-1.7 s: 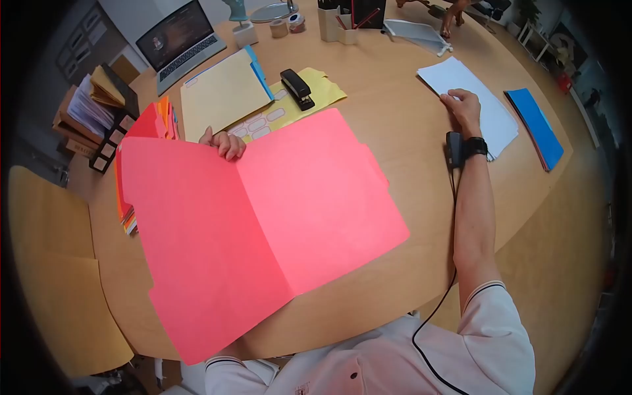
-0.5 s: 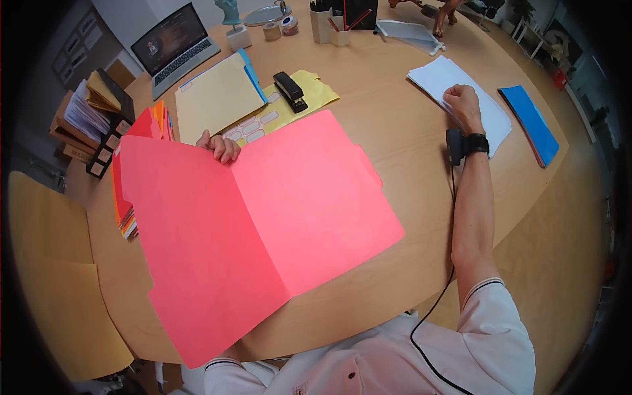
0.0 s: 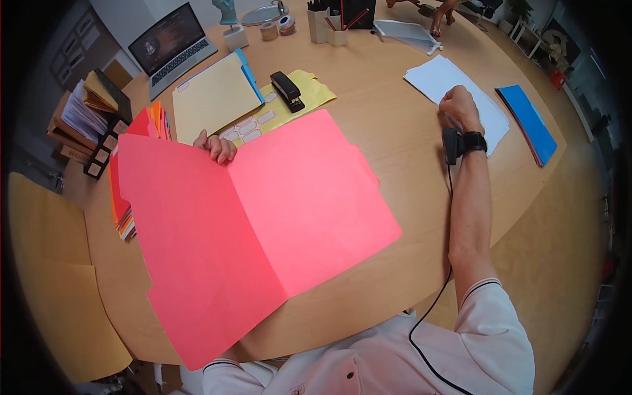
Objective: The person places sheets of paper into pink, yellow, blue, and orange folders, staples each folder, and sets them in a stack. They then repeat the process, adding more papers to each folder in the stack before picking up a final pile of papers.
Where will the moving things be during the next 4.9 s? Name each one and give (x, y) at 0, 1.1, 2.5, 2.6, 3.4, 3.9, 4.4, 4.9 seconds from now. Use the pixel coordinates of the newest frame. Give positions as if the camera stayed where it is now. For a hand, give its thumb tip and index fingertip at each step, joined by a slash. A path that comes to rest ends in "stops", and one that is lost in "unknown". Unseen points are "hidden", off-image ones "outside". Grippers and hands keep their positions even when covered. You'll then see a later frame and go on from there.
pink folder: (257, 229) (257, 230) (257, 230) (257, 230) (258, 230) (254, 227) (224, 239) (233, 230)
white paper sheets: (464, 101) (464, 100) (465, 101) (464, 100) (465, 98) (401, 24) (303, 173) (308, 194)
right hand: (443, 107)/(446, 105) (421, 88)/(429, 85) (421, 92)/(431, 85) (421, 92)/(431, 85) (427, 88)/(431, 86) (426, 31)/(419, 28) (330, 84)/(329, 88) (327, 132)/(339, 135)

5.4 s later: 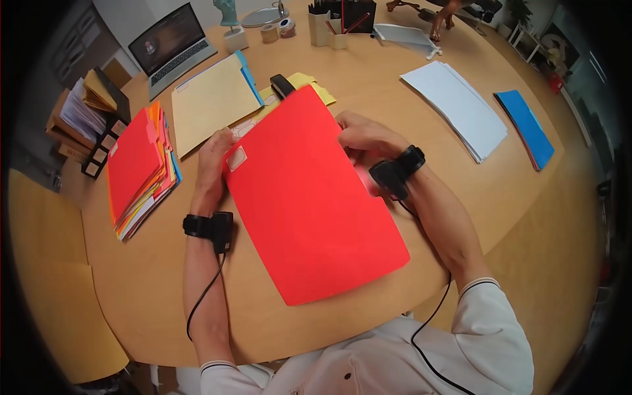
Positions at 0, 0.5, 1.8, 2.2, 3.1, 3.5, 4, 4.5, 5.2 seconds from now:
pink folder: (314, 197) (308, 213) (293, 190) (303, 196) (300, 192) (281, 87) (176, 83) (123, 168) (127, 165)
left hand: (225, 132)/(237, 142) (256, 164)/(253, 146) (233, 144)/(223, 142) (225, 144)/(224, 144) (216, 141)/(224, 142) (193, 136)/(237, 133) (187, 128)/(196, 139) (127, 178)/(145, 175) (196, 148)/(189, 136)
right hand: (325, 147)/(335, 150) (336, 112)/(339, 117) (320, 125)/(296, 95) (327, 134)/(320, 92) (328, 126)/(334, 122) (355, 83)/(352, 80) (355, 77)/(345, 79) (354, 79)/(344, 82) (352, 80)/(342, 83)

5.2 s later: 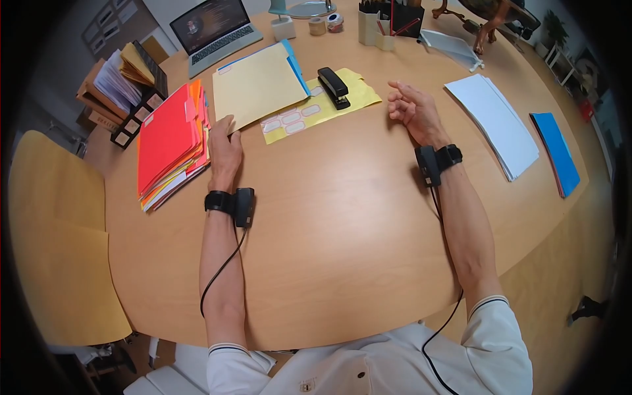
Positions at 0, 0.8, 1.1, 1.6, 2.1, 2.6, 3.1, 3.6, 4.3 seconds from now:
pale yellow folder: (256, 85) (251, 88) (254, 83) (348, 115) (336, 178) (336, 184) (275, 210) (280, 213) (281, 211)
left hand: (237, 130)/(230, 116) (220, 121)/(217, 120) (223, 121)/(218, 111) (288, 161)/(292, 129) (262, 112)/(263, 104) (271, 115)/(275, 115) (209, 124)/(237, 138) (214, 120)/(234, 145) (210, 122)/(235, 144)
right hand: (401, 83)/(390, 85) (398, 85)/(388, 86) (394, 85)/(386, 89) (405, 80)/(390, 83) (372, 106)/(361, 109) (357, 112)/(341, 113) (355, 108)/(345, 111) (457, 96)/(467, 90) (475, 96)/(477, 96)

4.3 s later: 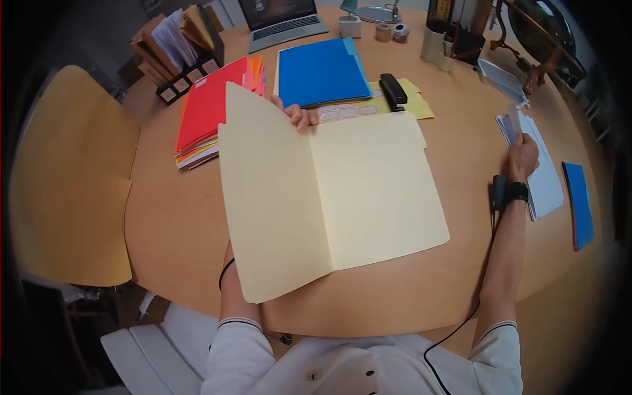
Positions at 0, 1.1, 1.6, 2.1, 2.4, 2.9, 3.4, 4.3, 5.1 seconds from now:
pale yellow folder: (321, 197) (303, 195) (376, 180) (388, 192) (389, 193) (387, 202) (387, 186) (380, 181) (386, 196)
white paper sheets: (533, 158) (376, 185) (406, 123) hidden hidden hidden hidden hidden hidden
left hand: (271, 97)/(291, 123) (273, 99)/(291, 115) (315, 95)/(317, 111) (335, 157)/(319, 134) (336, 156)/(321, 131) (342, 154)/(338, 141) (341, 131)/(330, 118) (331, 122)/(319, 117) (324, 117)/(322, 113)
right hand: (518, 132)/(519, 133) (406, 138)/(416, 140) (404, 142)/(415, 147) (401, 141)/(413, 153) (404, 143)/(414, 154) (432, 121)/(432, 128) (421, 130)/(425, 109) (419, 124)/(415, 94) (419, 150)/(419, 143)

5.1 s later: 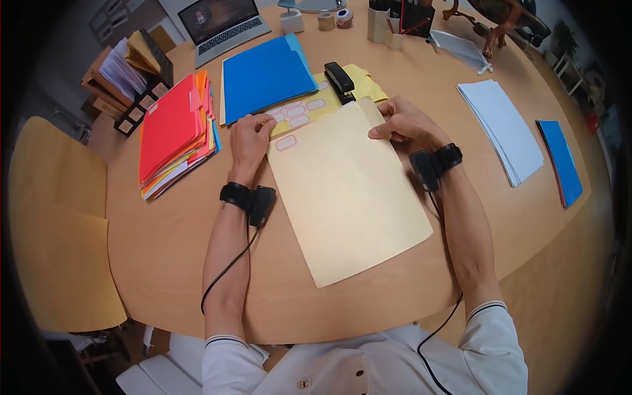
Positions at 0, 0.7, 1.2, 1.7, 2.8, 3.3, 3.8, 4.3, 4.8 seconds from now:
pale yellow folder: (348, 191) (352, 190) (353, 82) (265, 49) (150, 137) (164, 127) stops
blue folder: (267, 77) (267, 77) (267, 77) (267, 77) (267, 77) (268, 74) (256, 68) (274, 67) (360, 99)
left hand: (272, 121)/(269, 117) (269, 121)/(273, 125) (270, 120)/(299, 124) (254, 99)/(264, 111) (173, 111)/(181, 124) (239, 119)/(236, 109) (223, 110)/(224, 108) (238, 111)/(230, 96) (291, 144)/(299, 120)
right hand: (374, 136)/(373, 129) (377, 130)/(379, 125) (417, 82)/(414, 78) (416, 79)/(404, 80) (409, 82)/(399, 84) (407, 84)/(398, 85) (406, 84)/(398, 87) (403, 83)/(394, 86) (414, 76)/(398, 82)

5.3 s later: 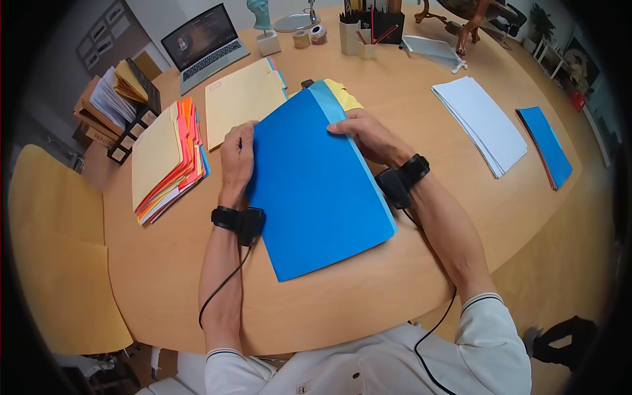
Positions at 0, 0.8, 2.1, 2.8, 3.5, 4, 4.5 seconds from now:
blue folder: (316, 186) (269, 213) (279, 219) (265, 223) (262, 221) (245, 227) (250, 227)
white paper sheets: hidden (484, 123) (494, 123) (461, 114) (352, 197) (322, 205) (328, 193)
left hand: (248, 125)/(251, 121) (230, 51)/(247, 50) (211, 134)/(229, 161) (289, 97)/(304, 126) (247, 129)/(271, 157) (212, 133)/(236, 159) (207, 136)/(235, 162)
right hand: (332, 123)/(327, 132) (329, 116)/(323, 128) (459, 102)/(460, 103) (377, 59)/(376, 64) (352, 129)/(354, 133) (341, 140)/(350, 149) (342, 145)/(348, 151)

